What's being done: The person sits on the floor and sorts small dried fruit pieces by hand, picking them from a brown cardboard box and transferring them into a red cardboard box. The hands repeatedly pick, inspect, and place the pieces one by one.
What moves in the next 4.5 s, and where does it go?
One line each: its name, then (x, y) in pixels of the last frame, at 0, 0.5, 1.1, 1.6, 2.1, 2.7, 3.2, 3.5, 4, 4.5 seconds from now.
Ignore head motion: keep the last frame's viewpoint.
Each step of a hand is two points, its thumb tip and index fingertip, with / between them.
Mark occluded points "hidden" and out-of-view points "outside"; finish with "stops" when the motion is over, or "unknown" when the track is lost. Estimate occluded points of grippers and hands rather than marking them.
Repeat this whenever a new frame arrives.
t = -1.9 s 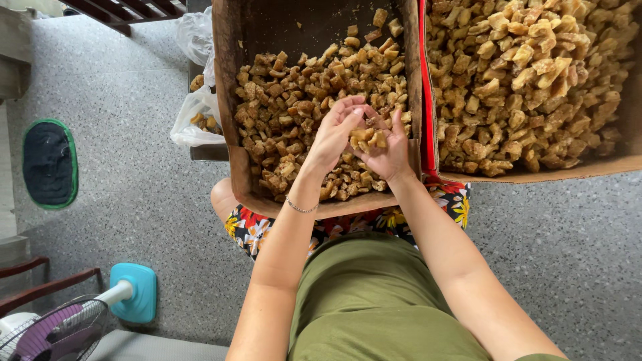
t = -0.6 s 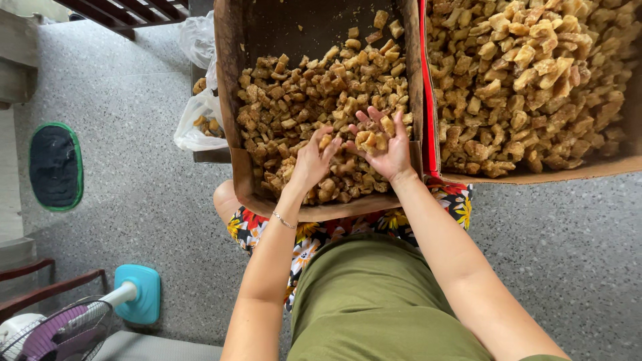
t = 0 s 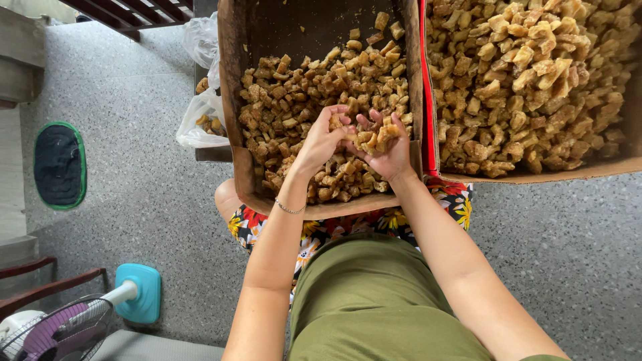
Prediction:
handful of dried fruit pieces: (375, 137) (371, 138) (365, 140) (368, 137) (380, 130) (378, 135) (556, 22) hidden hidden hidden
left hand: (346, 127)/(347, 107) (345, 112)/(346, 100) (351, 133)/(355, 120) (347, 124)/(350, 120) (364, 138)/(366, 130) (355, 145)/(335, 115) (362, 154)/(346, 127) (362, 154)/(349, 129) (346, 150)/(341, 125) (352, 119)/(354, 123)
right hand: (396, 113)/(372, 112) (391, 114)/(367, 112) (374, 125)/(358, 121) (373, 125)/(365, 121) (396, 114)/(376, 114) (397, 114)/(379, 113) outside outside (372, 123)/(370, 116) (389, 112)/(361, 112)

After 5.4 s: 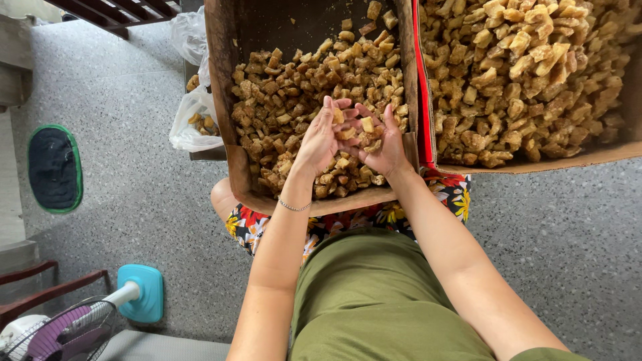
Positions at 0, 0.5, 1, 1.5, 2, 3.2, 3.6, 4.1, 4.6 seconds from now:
handful of dried fruit pieces: (363, 132) (365, 135) (371, 130) (373, 128) (370, 131) (368, 129) (370, 130) (370, 131) outside
left hand: (325, 99)/(351, 104) (335, 104)/(350, 104) (344, 174)/(331, 141) (324, 152)/(326, 144) (355, 125)/(351, 110) (348, 124)/(347, 99) (355, 117)/(352, 99) (300, 151)/(273, 128) (301, 170)/(274, 144)
right hand: (391, 105)/(355, 107) (392, 105)/(358, 106) (384, 109)/(368, 107) (394, 108)/(374, 104) (396, 106)/(363, 105) (397, 104)/(361, 104) (397, 104)/(363, 105) (388, 106)/(366, 105) outside

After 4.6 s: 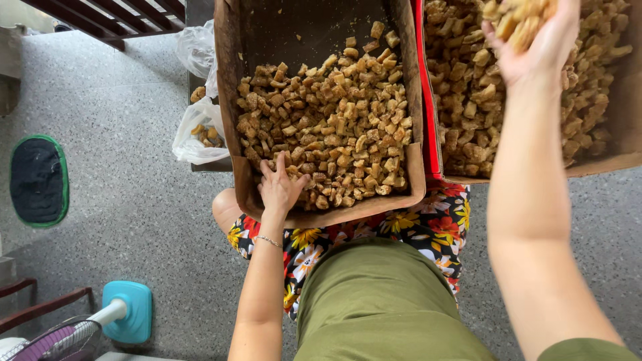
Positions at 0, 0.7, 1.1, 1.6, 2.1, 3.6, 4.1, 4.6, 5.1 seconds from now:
handful of dried fruit pieces: hidden (327, 137) (346, 138) (345, 145) (347, 140) (355, 143) (360, 143) (355, 148) (354, 145)
left hand: (307, 177)/(281, 151) (330, 144)/(318, 131) (349, 124)/(349, 122) (335, 127)/(347, 126) (354, 139)/(345, 129) (355, 150)/(353, 128) (354, 148)/(351, 130) (339, 137)/(348, 130) (348, 135)/(344, 129)
right hand: outside (377, 125)/(366, 123) (379, 124)/(360, 122) (366, 135)/(356, 126) (361, 140)/(352, 133) (366, 133)/(355, 131) (373, 132)/(362, 130) (369, 133)/(358, 130) (361, 141)/(362, 136)

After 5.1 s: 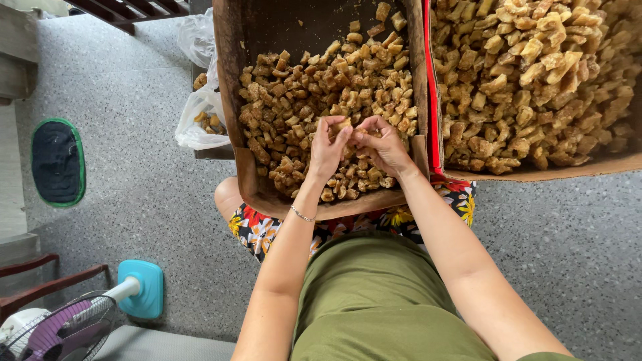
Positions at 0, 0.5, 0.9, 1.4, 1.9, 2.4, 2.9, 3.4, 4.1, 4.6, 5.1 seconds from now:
handful of dried fruit pieces: (353, 136) (361, 143) (371, 132) (377, 135) hidden hidden hidden hidden hidden hidden hidden
handful of dried fruit pieces: hidden hidden hidden hidden hidden hidden (356, 134) (351, 135) (365, 138) stops
left hand: (347, 126)/(344, 119) (352, 127)/(352, 129) (341, 122)/(353, 120) (340, 111)/(341, 101) (341, 129)/(322, 99) (349, 149)/(344, 127) (358, 144)/(352, 99) (347, 124)/(347, 121) (360, 138)/(360, 133) (360, 146)/(364, 120) (340, 125)/(352, 126)
right hand: (361, 132)/(362, 127) (366, 126)/(361, 126) (385, 110)/(369, 111) (392, 107)/(367, 113) outside (382, 110)/(376, 108) (379, 111)/(353, 113) (356, 137)/(344, 122) (375, 120)/(360, 122) (378, 119)/(361, 120) (381, 114)/(363, 112)

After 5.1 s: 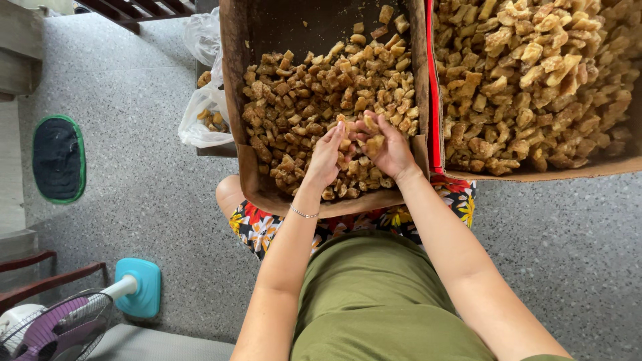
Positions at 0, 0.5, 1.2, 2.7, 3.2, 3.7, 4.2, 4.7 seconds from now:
handful of dried fruit pieces: (370, 137) (378, 132) (367, 144) (379, 136) (372, 137) (387, 130) stops
left hand: (343, 125)/(354, 126) (348, 107)/(356, 113) (358, 123)/(358, 126) (365, 125)/(367, 115) (356, 122)/(354, 99) (341, 151)/(331, 124) (327, 148)/(324, 139) (366, 118)/(365, 109)
right hand: (383, 114)/(365, 113) (403, 107)/(371, 110) (366, 126)/(356, 129) (393, 114)/(378, 110) (398, 109)/(368, 110) (402, 109)/(382, 105) (402, 111)/(380, 102) (405, 110)/(375, 107)

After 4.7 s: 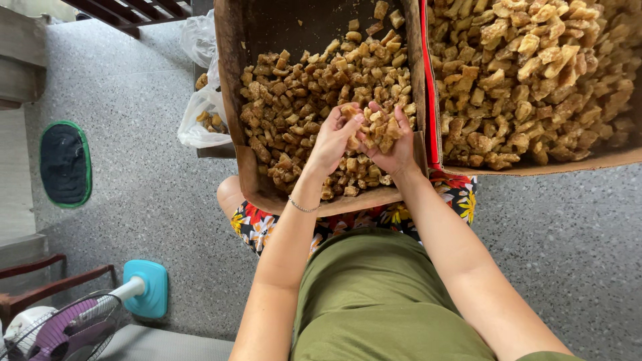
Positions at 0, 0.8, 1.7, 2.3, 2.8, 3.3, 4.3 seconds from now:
handful of dried fruit pieces: (378, 129) (380, 128) (379, 125) (378, 128) (441, 62) hidden hidden
left hand: (360, 116)/(360, 107) (349, 125)/(342, 110) (333, 126)/(332, 106) (353, 121)/(336, 95) (377, 166)/(354, 121) (375, 178)/(361, 135) (354, 134)/(371, 96)
right hand: (400, 107)/(371, 104) (404, 107)/(375, 102) (406, 106)/(376, 102) (403, 107)/(373, 104) (490, 35)/(444, 35) unknown

